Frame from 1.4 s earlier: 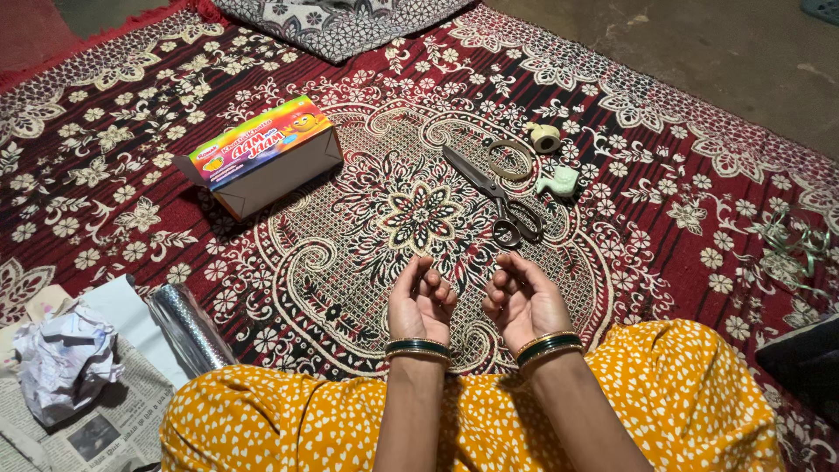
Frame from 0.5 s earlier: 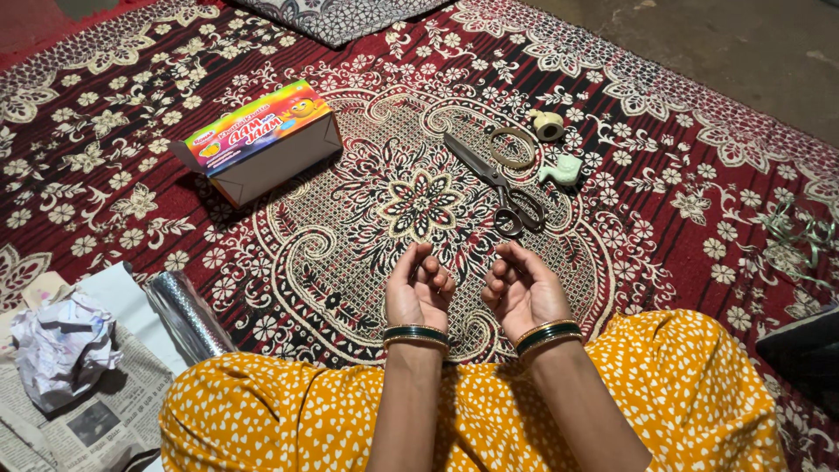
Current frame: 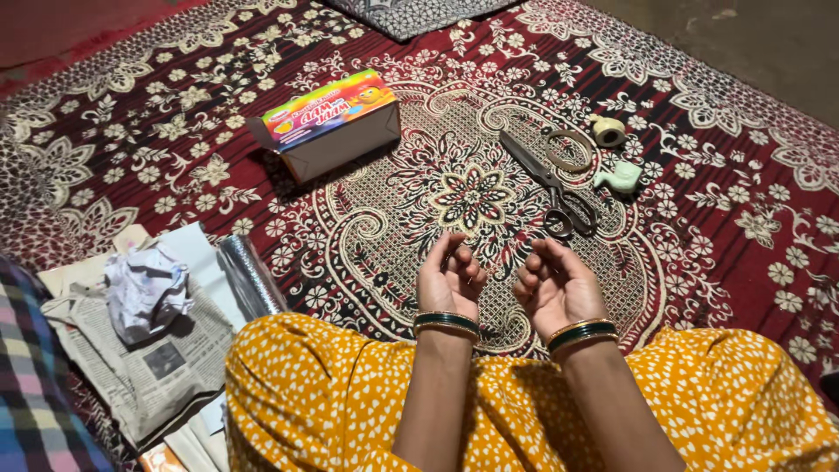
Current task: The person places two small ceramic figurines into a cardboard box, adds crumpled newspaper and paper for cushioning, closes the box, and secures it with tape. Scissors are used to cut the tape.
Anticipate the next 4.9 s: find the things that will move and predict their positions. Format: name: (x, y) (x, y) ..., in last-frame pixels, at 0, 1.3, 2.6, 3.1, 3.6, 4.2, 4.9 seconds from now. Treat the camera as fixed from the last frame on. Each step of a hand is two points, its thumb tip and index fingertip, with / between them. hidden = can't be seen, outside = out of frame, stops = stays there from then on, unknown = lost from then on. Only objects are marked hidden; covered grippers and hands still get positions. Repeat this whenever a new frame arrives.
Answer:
pale green ceramic swan: (621, 178) (621, 178) (621, 178) (611, 176) (616, 200) (622, 206) (575, 218)
left hand: (444, 234)/(457, 240) (444, 233)/(458, 239) (570, 180)/(577, 178) (581, 189)/(584, 188) (600, 209)/(605, 208) (598, 216)/(602, 210) (551, 228)/(550, 214)
right hand: (553, 240)/(540, 248) (559, 237)/(544, 245) (643, 162)/(640, 158) (612, 175)/(629, 159) (621, 217)/(633, 205) (621, 209)/(640, 207) (588, 226)/(583, 220)

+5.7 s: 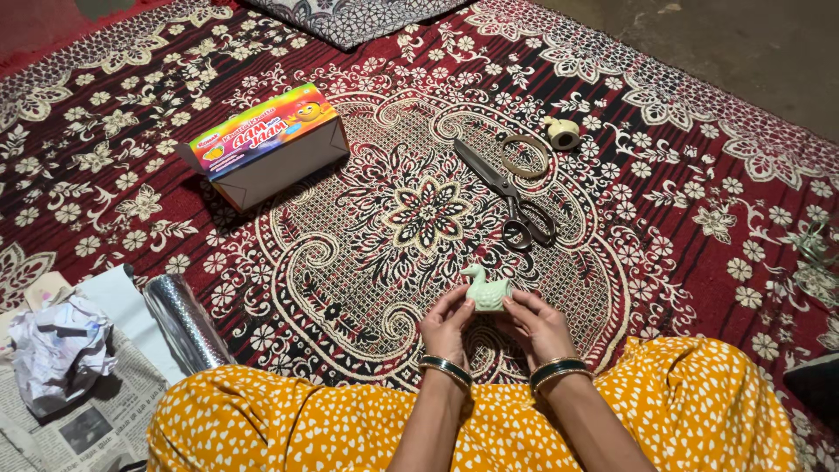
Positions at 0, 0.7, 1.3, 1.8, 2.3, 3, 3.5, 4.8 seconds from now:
pale green ceramic swan: (488, 292) (492, 299) (495, 291) (489, 283) (493, 270) stops
cream ceramic swan: (562, 132) (562, 132) (562, 132) (562, 132) (562, 132) (562, 132) (557, 115) (555, 101)
left hand: (471, 302)/(465, 285) (478, 311)/(472, 293) (472, 299)/(470, 283) (471, 293)/(468, 275) (456, 269)/(458, 255) (532, 169)/(538, 166) (546, 108)/(536, 116) (556, 101)/(541, 101)
right hand: (510, 302)/(503, 291) (514, 306)/(510, 294) (505, 307)/(510, 278) (501, 296)/(504, 270) (530, 278)/(529, 262) (585, 165)/(579, 165) (581, 113)/(579, 121) (571, 99)/(570, 101)

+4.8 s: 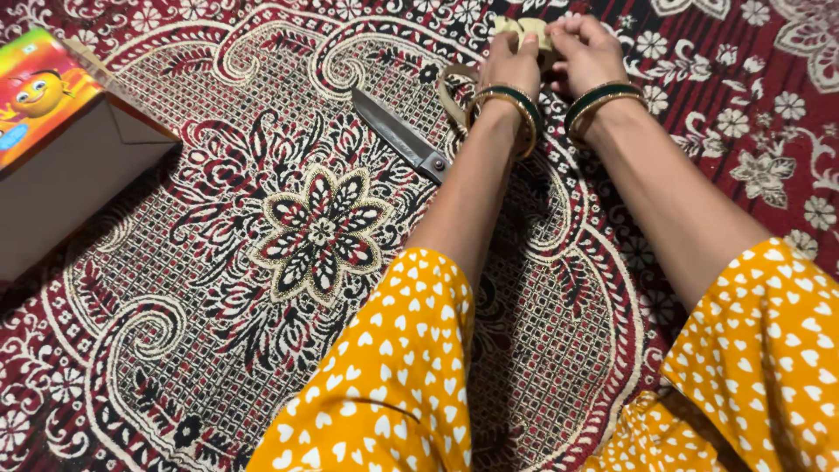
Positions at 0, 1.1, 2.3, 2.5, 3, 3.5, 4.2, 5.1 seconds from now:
pale green ceramic swan: (439, 417) (439, 417) (439, 417) (439, 417) (439, 417) (464, 385) (574, 329) (554, 320)
cream ceramic swan: (530, 35) (551, 232) (585, 392) (584, 389) (569, 360) (602, 314) (644, 289) (636, 301)
left hand: (531, 35)/(509, 33) (509, 240)/(496, 229) (537, 400)/(529, 362) (549, 404)/(533, 346) (550, 389)/(521, 326) (462, 381)/(418, 332) (562, 311)/(540, 288) (541, 308)/(531, 290)
right hand: (556, 29)/(555, 33) (550, 252)/(557, 223) (611, 398)/(606, 364) (606, 393)/(610, 356) (598, 367)/(589, 335) (626, 309)/(626, 285) (662, 277)/(655, 248) (677, 271)/(682, 260)

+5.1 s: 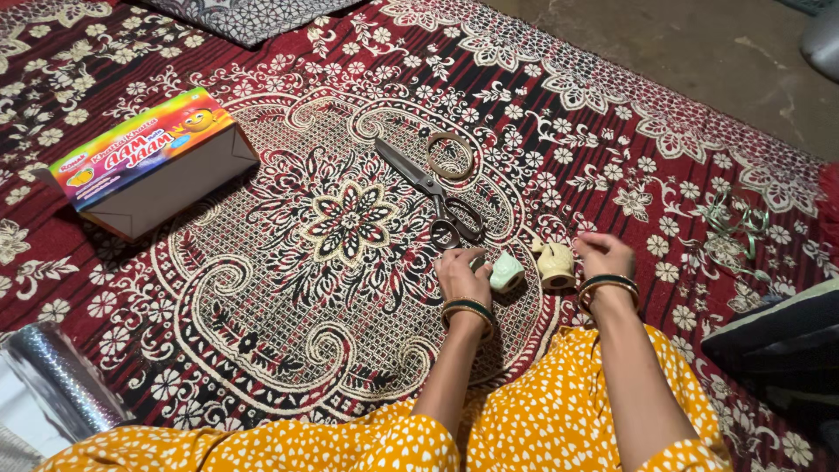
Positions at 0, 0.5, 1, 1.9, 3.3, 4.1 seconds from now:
colorful cardboard box: (153, 164) (153, 164) (153, 164) (203, 191) (344, 294) (309, 303)
left hand: (489, 264)/(483, 254) (423, 235)/(421, 231) (203, 215)/(205, 214) (92, 228)/(127, 242) (246, 341)/(223, 349) outside
right hand: (579, 245)/(583, 240) (503, 196)/(469, 222) (293, 189)/(291, 192) (300, 157)/(310, 168) (452, 280)/(453, 276) (399, 296)/(416, 278)

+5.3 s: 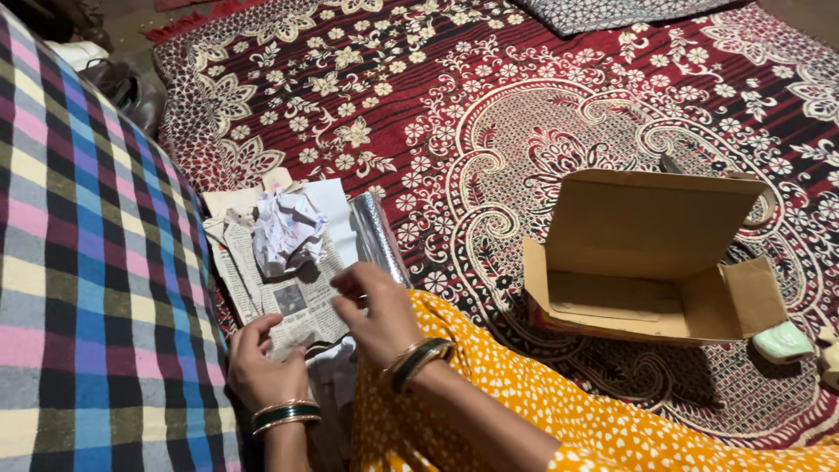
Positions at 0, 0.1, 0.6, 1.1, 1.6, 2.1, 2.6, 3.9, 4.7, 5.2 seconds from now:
folded newspaper: (279, 295) (279, 295) (283, 285) (278, 292) (464, 235) (708, 274) (675, 261) (678, 286) (668, 271) (720, 303)
crumpled white paper: (288, 232) (288, 232) (288, 232) (295, 267) (332, 322) stops
left hand: (299, 346)/(281, 321) (289, 346)/(282, 322) (285, 347)/(284, 332) (241, 332)/(223, 262) (385, 299)/(357, 184) (554, 238)/(592, 197) (618, 307)/(620, 294) (670, 221)/(677, 212) (610, 218)/(611, 212) (653, 259)/(661, 246)
right hand: (336, 295)/(339, 282) (318, 307)/(324, 290) (308, 347)/(302, 322) (340, 312)/(319, 292) (644, 244)/(638, 220) outside (827, 313)/(823, 311) (838, 299)/(832, 258) (807, 245)/(824, 239) (829, 262)/(834, 256)

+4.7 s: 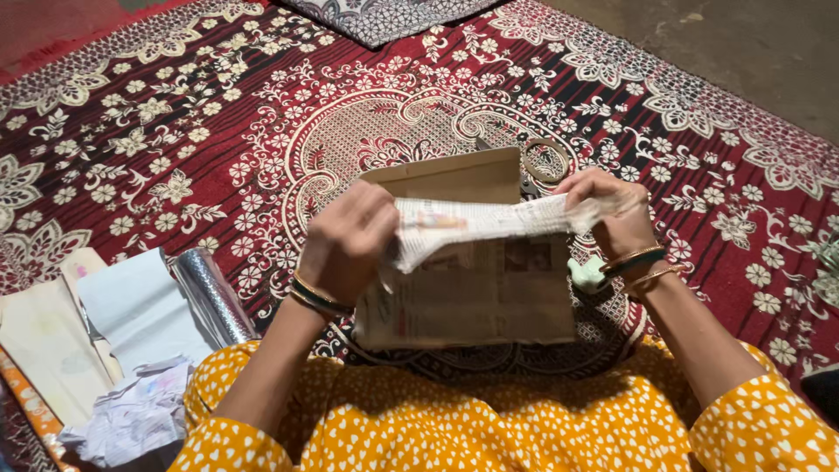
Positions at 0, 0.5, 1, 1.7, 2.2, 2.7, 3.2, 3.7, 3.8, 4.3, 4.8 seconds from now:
folded newspaper: (475, 256) (509, 275) (589, 303) (521, 283) (536, 272) (553, 264) (541, 272) (533, 291) (528, 284) (462, 260) (470, 268)
left hand: (388, 228)/(383, 225) (410, 261)/(406, 250) (443, 287)/(449, 262) (434, 281)/(444, 266) (418, 302)/(432, 240) (386, 218)/(445, 211) (448, 280)/(447, 248) (417, 271)/(426, 250) (391, 258)/(414, 238) (387, 231)/(379, 235) (419, 286)/(417, 280)
right hand: (559, 208)/(567, 200) (571, 219)/(572, 213) (684, 259)/(681, 241) (625, 234)/(596, 225) (616, 266)/(615, 244) (669, 238)/(666, 207) (635, 267)/(632, 216) (639, 281)/(631, 270) (645, 280)/(626, 277) (547, 250)/(539, 228) (526, 251)/(520, 236)

